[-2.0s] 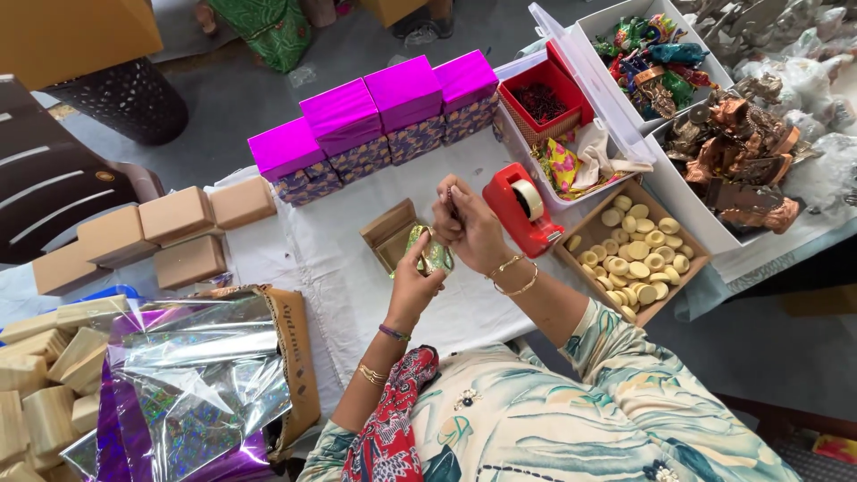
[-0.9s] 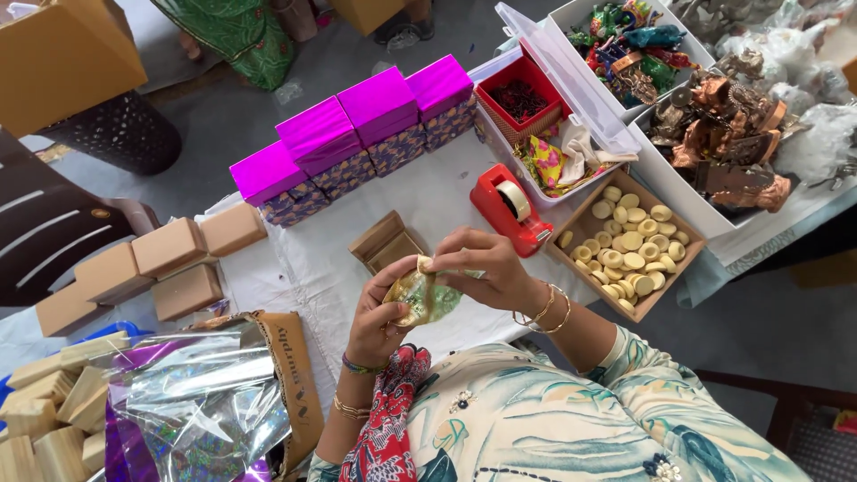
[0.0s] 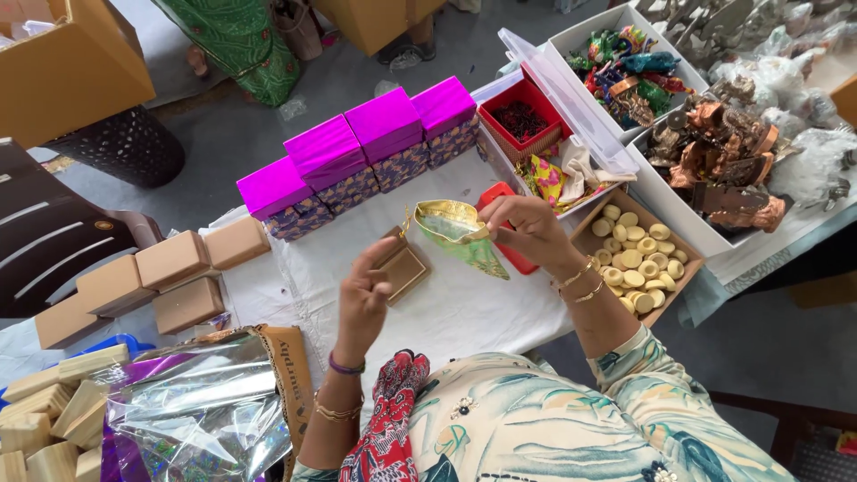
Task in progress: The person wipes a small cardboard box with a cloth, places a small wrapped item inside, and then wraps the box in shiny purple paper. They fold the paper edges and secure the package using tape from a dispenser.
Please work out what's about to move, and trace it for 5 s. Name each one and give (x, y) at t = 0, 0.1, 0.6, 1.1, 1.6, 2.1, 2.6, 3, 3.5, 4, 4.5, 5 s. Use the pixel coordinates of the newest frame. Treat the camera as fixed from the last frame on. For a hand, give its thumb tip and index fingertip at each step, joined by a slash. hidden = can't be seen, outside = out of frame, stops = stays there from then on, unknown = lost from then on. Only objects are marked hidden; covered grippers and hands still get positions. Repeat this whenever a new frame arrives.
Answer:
green and gold fabric pouch: (459, 236) (457, 235) (459, 254) (465, 235) (421, 267) (439, 279) (443, 275) (448, 297) (443, 296) (443, 291) (445, 293) (389, 277)
left hand: (384, 268)/(384, 238) (403, 264)/(398, 230) (409, 243)/(421, 237) (381, 243)/(391, 243) (403, 254)/(409, 255) (420, 269)/(424, 265) (438, 310)/(439, 301) (443, 324)/(430, 303) (446, 343)/(441, 318) (420, 297)/(419, 295) (429, 307)/(422, 303) (371, 292)/(369, 290)
right hand: (491, 236)/(491, 231) (491, 240)/(491, 235) (498, 247)/(497, 241) (508, 219)/(507, 221) (442, 267)/(432, 246) (453, 282)/(441, 256) (476, 288)/(478, 283) (477, 305)/(482, 299) (479, 325)/(470, 308) (461, 277)/(464, 274) (461, 286)/(464, 279) (405, 259)/(404, 254)

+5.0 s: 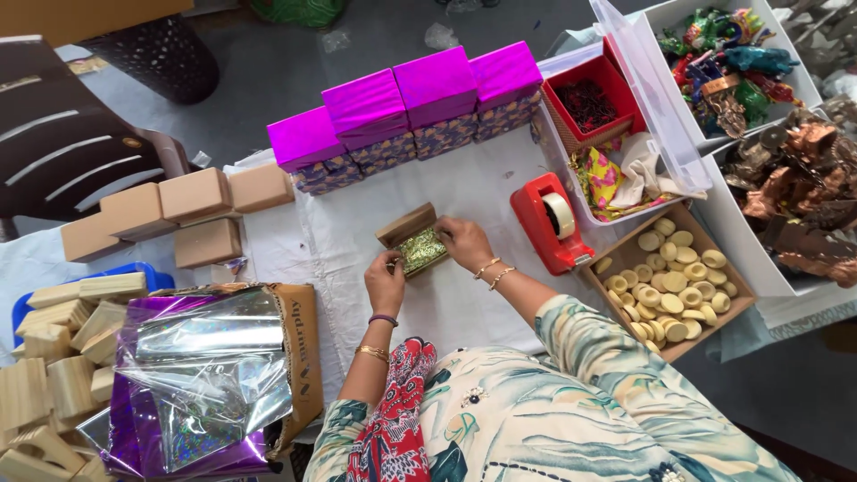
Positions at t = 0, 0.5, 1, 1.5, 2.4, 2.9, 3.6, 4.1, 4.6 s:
small brown cardboard box: (412, 238) (412, 238) (412, 238) (424, 239) (413, 254) (459, 242) (453, 244) (444, 255) (444, 255)
purple and silver foil sheet: (202, 375) (202, 375) (202, 375) (202, 375) (202, 375) (202, 375) (203, 377) (180, 389) (169, 379)
left hand: (400, 260)/(398, 258) (404, 261)/(405, 259) (427, 273)/(410, 264) (403, 237)/(402, 226) (350, 297)/(337, 281) (278, 320)/(225, 312) (236, 327)/(228, 328) (223, 318)/(221, 322) (218, 325)/(216, 324)
right hand: (440, 232)/(440, 227) (436, 238)/(435, 237) (445, 277)/(439, 243) (433, 226)/(433, 198) (428, 277)/(414, 233) (479, 267)/(471, 225) (467, 267)/(457, 222) (255, 332)/(218, 295) (246, 311)/(229, 292)

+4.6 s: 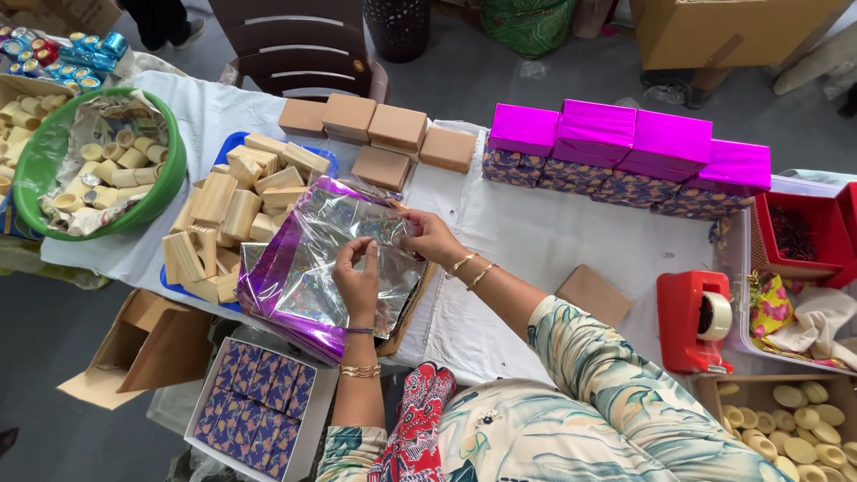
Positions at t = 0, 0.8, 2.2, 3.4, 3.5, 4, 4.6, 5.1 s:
purple and silver foil sheet: (332, 260) (346, 231) (331, 234) (490, 234) (491, 235) (508, 289) (541, 285) (533, 273)
left hand: (374, 242)/(370, 240) (321, 241)/(317, 246) (275, 282)/(260, 266) (462, 297)/(467, 301) (463, 301)/(469, 305) (470, 310)/(466, 316) (545, 323)/(540, 282) (533, 294)/(535, 261)
right hand: (395, 244)/(389, 222) (389, 226)/(398, 185) (375, 267)/(363, 246) (566, 304)/(617, 258) (551, 293)/(586, 247) (517, 363)/(510, 359) (579, 341)/(578, 336) (590, 327)/(607, 289)

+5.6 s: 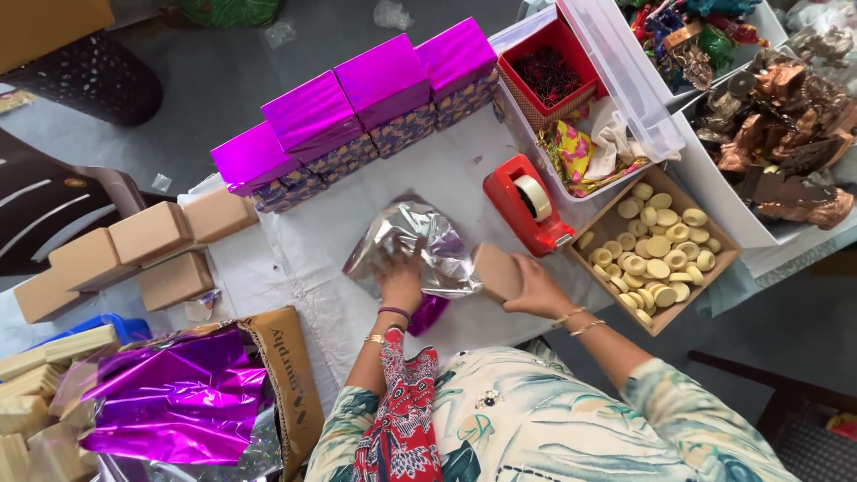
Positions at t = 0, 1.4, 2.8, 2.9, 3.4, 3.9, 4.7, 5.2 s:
small brown cardboard box: (497, 272) (419, 280) (437, 284) (427, 281) (438, 277) (431, 288) (423, 293) (418, 293)
purple and silver foil sheet: (414, 252) (403, 259) (410, 262) (408, 261) (412, 256) (414, 267) (410, 272) (404, 276)
left hand: (415, 272)/(417, 239) (427, 314)/(402, 267) (427, 307)/(415, 265) (440, 312)/(430, 275) (427, 310)/(419, 252) (424, 310)/(413, 267) (394, 292)/(386, 286) (390, 287)/(388, 288)
right hand: (506, 305)/(511, 252) (446, 289)/(420, 260) (448, 307)/(433, 271) (448, 305)/(436, 281) (475, 312)/(469, 304) (475, 313)/(469, 306) (455, 283)/(459, 274) (439, 272)/(437, 260)

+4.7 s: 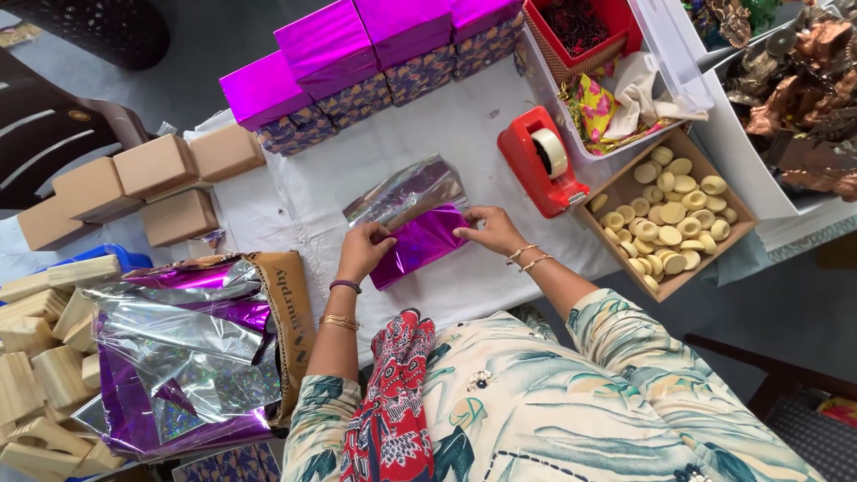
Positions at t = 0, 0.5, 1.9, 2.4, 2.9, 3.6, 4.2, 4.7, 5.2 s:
small brown cardboard box: (422, 240) (418, 241) (416, 242) (421, 254) (432, 255) (442, 255) (446, 264) (445, 259) (440, 256)
purple and silver foil sheet: (410, 221) (404, 225) (403, 218) (408, 218) (412, 222) (428, 222) (433, 227) stops
left hand: (393, 241)/(386, 235) (390, 236)/(387, 237) (423, 271)/(405, 231) (419, 261)/(409, 238) (425, 279)/(427, 264) (434, 282)/(436, 269) stops
right hand: (454, 233)/(459, 226) (440, 222)/(439, 211) (438, 270)/(409, 223) (442, 271)/(421, 234) (462, 268)/(453, 229) (484, 252)/(483, 245) (574, 178)/(575, 173) (573, 165)/(574, 165) (574, 190)/(597, 172)

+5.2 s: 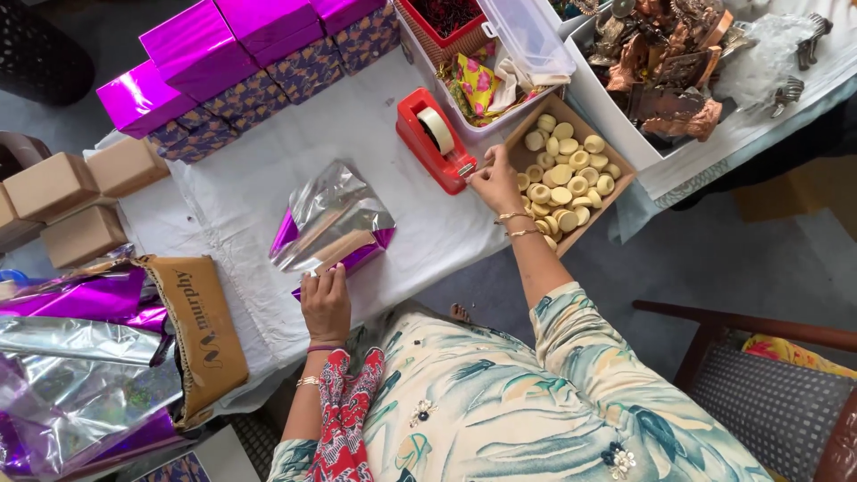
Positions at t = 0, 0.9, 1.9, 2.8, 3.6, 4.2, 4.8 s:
small brown cardboard box: (343, 250) (347, 262) (339, 270) (343, 263) (356, 261) (351, 261) (345, 245)
purple and silver foil sheet: (333, 224) (337, 240) (336, 244) (334, 242) (352, 245) (337, 246) (325, 227)
left hand: (340, 278)/(339, 264) (348, 283)/(339, 260) (352, 284)/(343, 262) (352, 281)/(345, 258) (344, 248)/(332, 258) (330, 233)/(336, 216) (362, 271)/(334, 225)
right hand: (470, 175)/(488, 155) (368, 263)/(362, 253) (359, 261)/(357, 262) (361, 233)/(351, 221) (378, 262)/(366, 235) (377, 260)/(366, 234) (387, 239)/(387, 212)

